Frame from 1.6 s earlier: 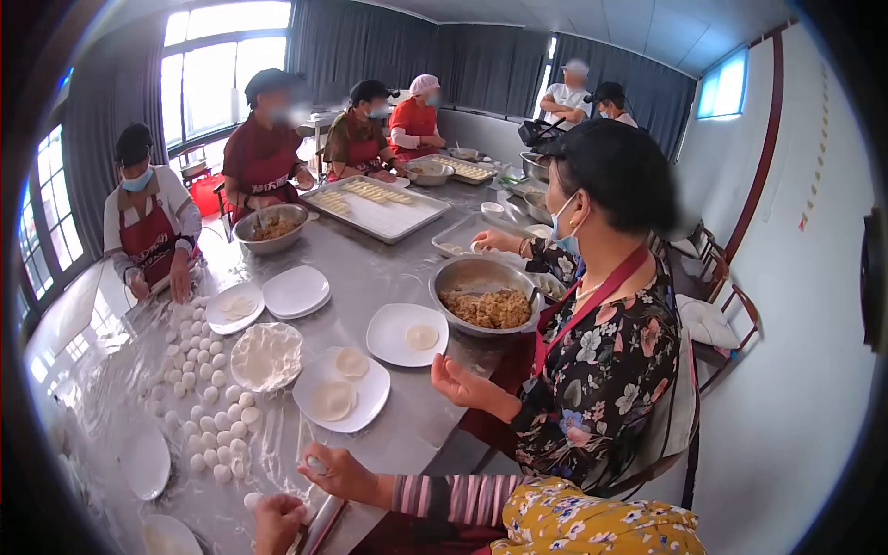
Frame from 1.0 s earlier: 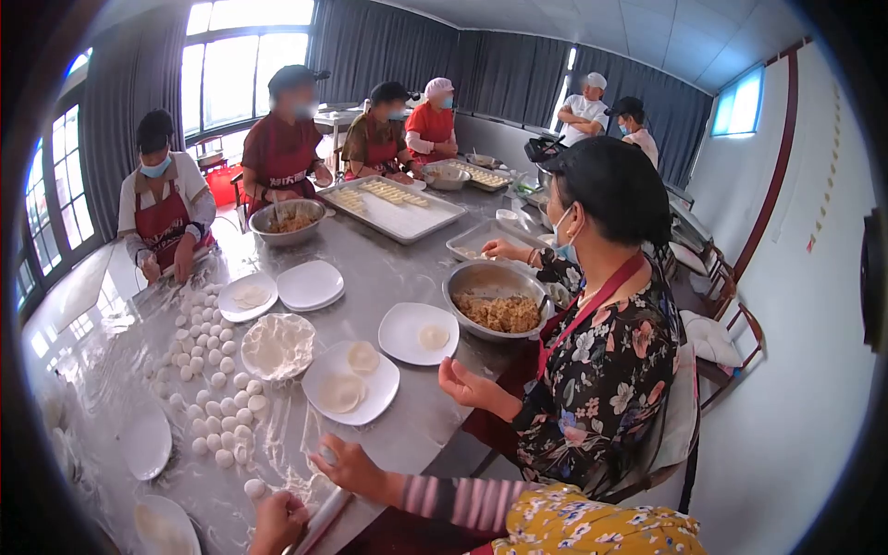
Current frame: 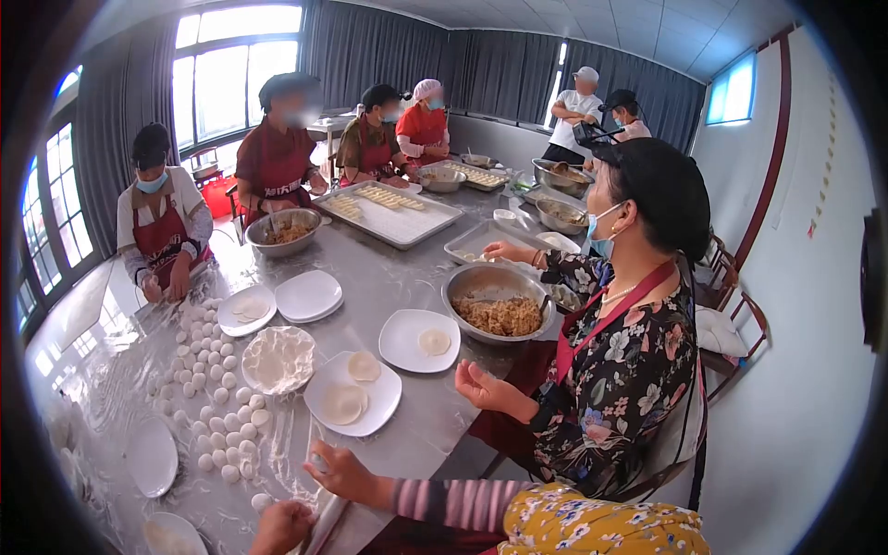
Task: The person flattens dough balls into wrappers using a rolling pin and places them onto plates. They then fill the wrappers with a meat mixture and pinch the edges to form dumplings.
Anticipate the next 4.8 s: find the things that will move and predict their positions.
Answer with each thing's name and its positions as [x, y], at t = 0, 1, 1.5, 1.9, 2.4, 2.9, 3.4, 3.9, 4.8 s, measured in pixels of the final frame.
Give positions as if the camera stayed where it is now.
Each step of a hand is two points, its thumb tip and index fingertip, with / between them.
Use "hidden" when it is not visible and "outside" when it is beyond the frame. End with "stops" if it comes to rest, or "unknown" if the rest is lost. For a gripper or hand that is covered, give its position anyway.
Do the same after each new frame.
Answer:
metal rolling pin with upright handle: [326, 526] [341, 536] [335, 553] outside [327, 550] [330, 537] [337, 533] stops
white dough piece: hidden [323, 517] [332, 517] [336, 517] [337, 511] [335, 516] [363, 390] stops
white dough piece: [262, 502] [262, 502] [262, 502] [262, 502] [262, 502] [262, 502] [254, 467] [303, 528] hidden
left hand: [308, 519]/[302, 517] [311, 520]/[309, 520] [311, 524]/[312, 521] [310, 520]/[310, 518] [309, 513]/[307, 512] [316, 515]/[314, 514] [276, 488]/[270, 477] [307, 503]/[298, 503] [324, 509]/[318, 506]
right hand: [308, 464]/[314, 452] [334, 481]/[342, 466] [345, 493]/[352, 490] [331, 486]/[341, 480] [327, 479]/[335, 471] [333, 476]/[340, 469] [348, 481]/[359, 474] [328, 474]/[335, 465] [314, 462]/[322, 452]

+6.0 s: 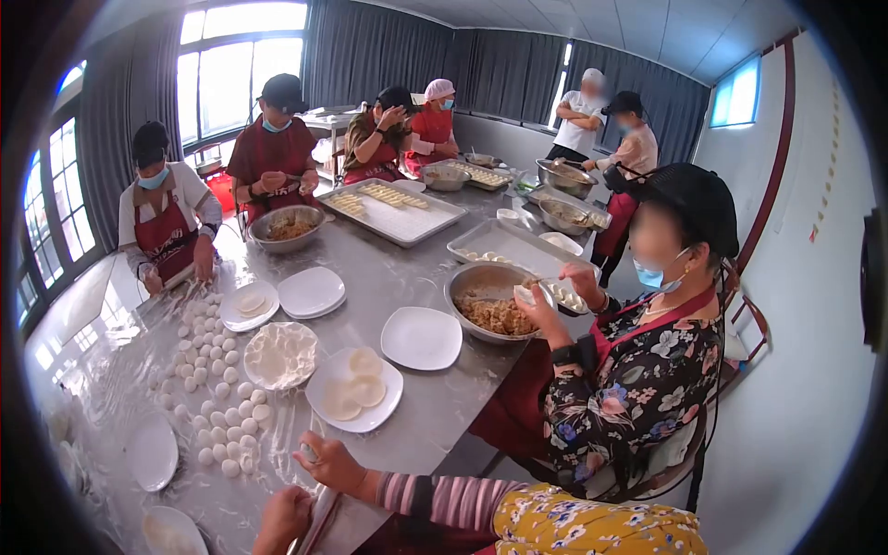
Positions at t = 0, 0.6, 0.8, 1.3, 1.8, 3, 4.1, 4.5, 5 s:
metal rolling pin with upright handle: [319, 519] [328, 536] [312, 521] [309, 516] [308, 515] [333, 535] [340, 536] [341, 536] [324, 531]
white dough piece: hidden [328, 506] [325, 488] [320, 482] [318, 480] [335, 489] [335, 368] stops
white dough piece: hidden hidden hidden hidden hidden hidden [314, 470] [325, 486] [320, 509]
white dough piece: hidden hidden hidden hidden hidden hidden [281, 456] [281, 484] [281, 484]
left hand: [310, 503]/[303, 502] [308, 507]/[307, 508] [311, 500]/[308, 498] [312, 494]/[311, 491] [303, 489]/[302, 488] [321, 476]/[319, 475] [312, 477]/[304, 468] [324, 492]/[320, 485] [318, 498]/[313, 499]
right hand: [297, 455]/[303, 440] [333, 474]/[339, 466] [304, 453]/[312, 444] [297, 446]/[305, 441] [290, 445]/[296, 435] [350, 489]/[359, 480] [354, 482]/[365, 477] [355, 485]/[367, 479] [327, 463]/[338, 458]

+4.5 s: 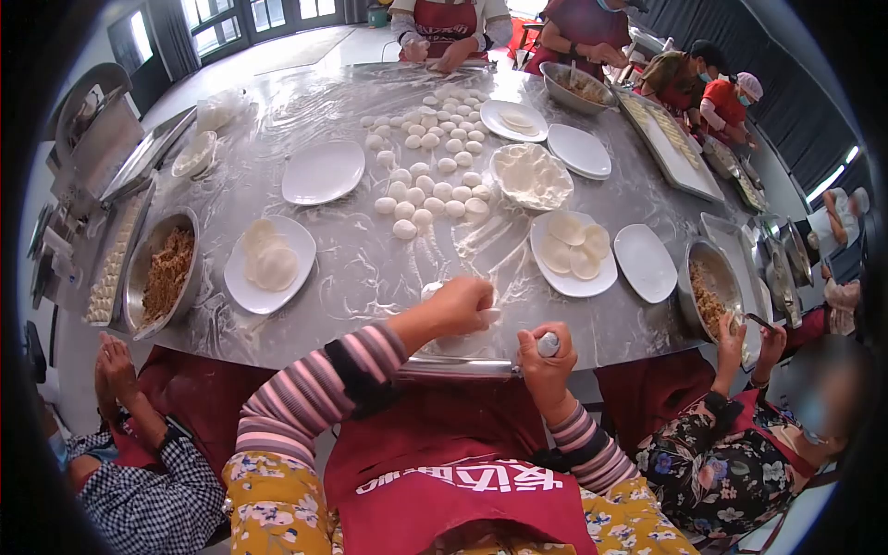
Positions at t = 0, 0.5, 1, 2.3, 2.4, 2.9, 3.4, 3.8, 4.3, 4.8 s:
white dough piece: [486, 314] [459, 329] [467, 337] [488, 311] [478, 316] [470, 329] [469, 327] [467, 327] [483, 315] [564, 260]
left hand: [480, 318]/[482, 309] [468, 318]/[461, 315] [456, 318]/[454, 317] [487, 301]/[483, 297] [465, 307]/[459, 303] [463, 317]/[454, 318] [456, 321]/[453, 319] [459, 311]/[456, 308] [488, 300]/[483, 295] [442, 284]/[432, 274]
right hand: [520, 335]/[535, 339] [517, 297]/[533, 301] [519, 313]/[535, 311] [524, 344]/[538, 350] [520, 332]/[536, 334] [520, 319]/[537, 320] [522, 301]/[536, 302] [521, 321]/[536, 321] stops

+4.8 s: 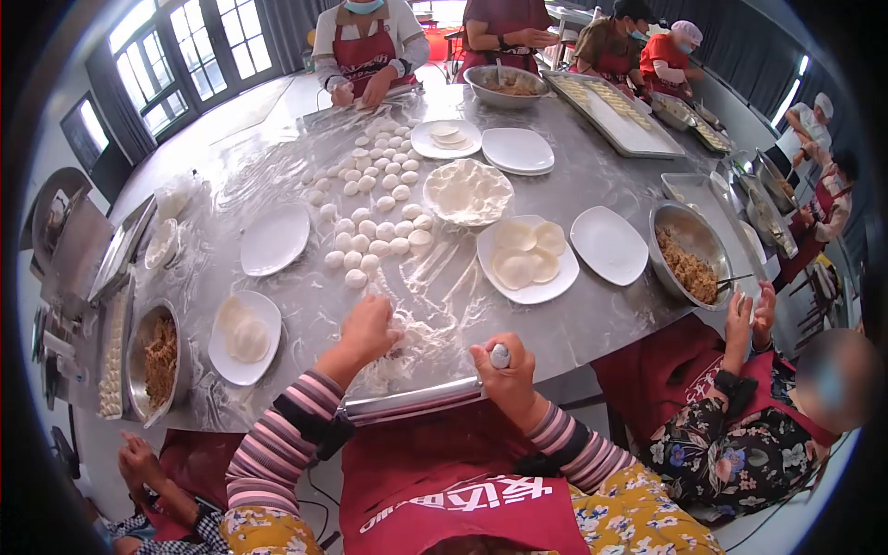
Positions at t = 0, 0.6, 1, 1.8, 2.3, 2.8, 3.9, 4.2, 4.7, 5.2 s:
metal rolling pin with upright handle: [413, 400] [411, 389] [414, 396] [412, 389] [413, 400] [413, 385] [409, 366] [419, 397] [407, 363] [420, 396]
white dough piece: [391, 326] [423, 358] [426, 358] [429, 364] [434, 361] [436, 355] [427, 338] [429, 362] [419, 334] [519, 266]
left hand: [397, 326]/[385, 318] [413, 343]/[410, 339] [414, 350]/[410, 344] [418, 353]/[419, 348] [422, 354]/[422, 350] [424, 354]/[420, 355] [418, 344]/[416, 341] [418, 358]/[414, 351] [415, 342]/[410, 352] [470, 252]/[465, 248]
right hand: [473, 349]/[490, 349] [464, 322]/[478, 322] [470, 333]/[485, 329] [468, 330]/[481, 328] [471, 331]/[484, 329] [465, 322]/[478, 321] [446, 290]/[458, 287] [475, 346]/[491, 348] [440, 291]/[451, 287] [471, 348]/[488, 347]

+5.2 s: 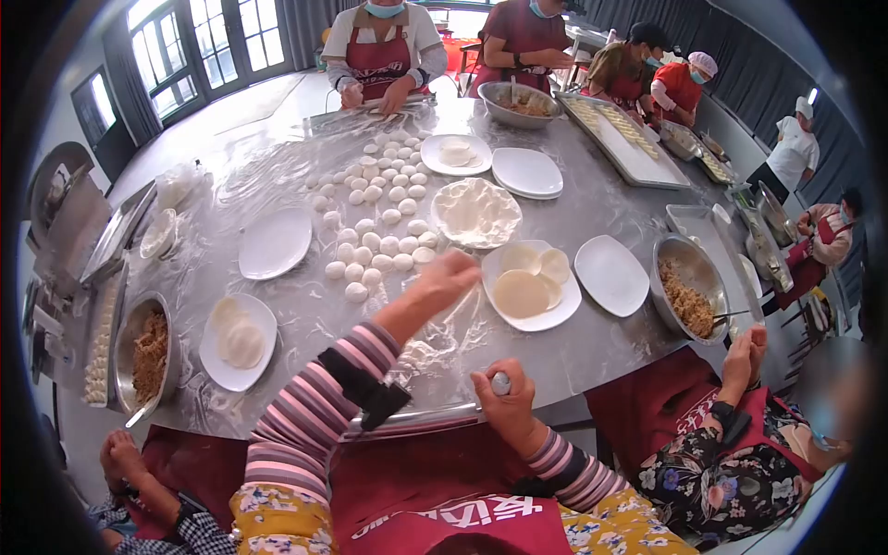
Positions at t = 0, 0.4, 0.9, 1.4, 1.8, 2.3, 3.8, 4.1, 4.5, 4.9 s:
metal rolling pin with upright handle: [419, 419] [411, 422] [414, 410] [411, 408] [412, 415] [411, 425] [407, 396] [405, 418] [407, 422] [407, 410]
white dough piece: [357, 293] [374, 294] [399, 337] [427, 382] [426, 388] [426, 390] [429, 366] [425, 372] stops
left hand: [477, 275]/[472, 271] [378, 329]/[388, 315] [426, 373]/[418, 368] [425, 372]/[420, 368] [422, 373]/[421, 369] [418, 376]/[415, 371] [413, 370]/[410, 365] [406, 373]/[404, 369] stops
right hand: [473, 374]/[491, 374] [473, 371]/[490, 373] [464, 348]/[480, 348] [470, 347]/[483, 347] [476, 360]/[490, 360] [477, 361]/[492, 360] [456, 324]/[470, 321] [475, 358]/[489, 359] [477, 358]/[488, 359] [471, 347]/[483, 347]

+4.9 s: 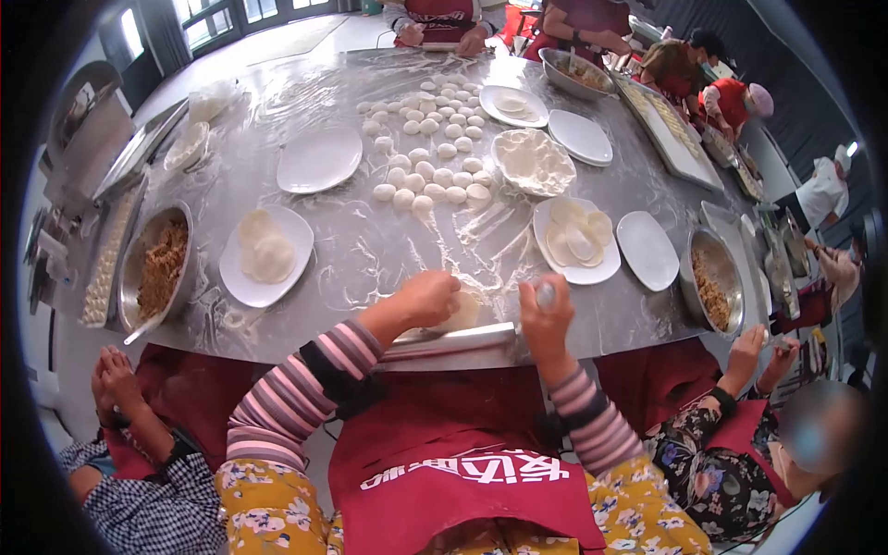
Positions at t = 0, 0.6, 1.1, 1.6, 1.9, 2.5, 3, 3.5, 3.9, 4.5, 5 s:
white dough piece: [461, 309] [460, 322] [462, 313] [268, 254] stops
bunch of white dough balls: [431, 180] [431, 180] [431, 180] [431, 182] [441, 185] [425, 199] [420, 223] stops
white dough piece: hidden hidden hidden hidden hidden hidden [463, 257] [479, 270] [464, 304] [462, 323] [462, 325]
left hand: [452, 307]/[447, 303] [451, 309]/[447, 306] [477, 294]/[470, 294] [419, 165]/[408, 154] [436, 167]/[423, 150] [482, 246]/[494, 228] [464, 314]/[467, 307] [482, 271]/[479, 253] [464, 308]/[461, 303] [461, 308]/[458, 305] [456, 304]/[456, 304]
right hand: [524, 285]/[537, 285] [529, 298]/[542, 300] [530, 329]/[549, 329] [522, 318]/[541, 316] [520, 311]/[539, 308] [529, 307]/[542, 308] [530, 305]/[541, 312] [533, 311]/[543, 317] [515, 269]/[530, 272] [525, 295]/[539, 299] [527, 304]/[541, 304]

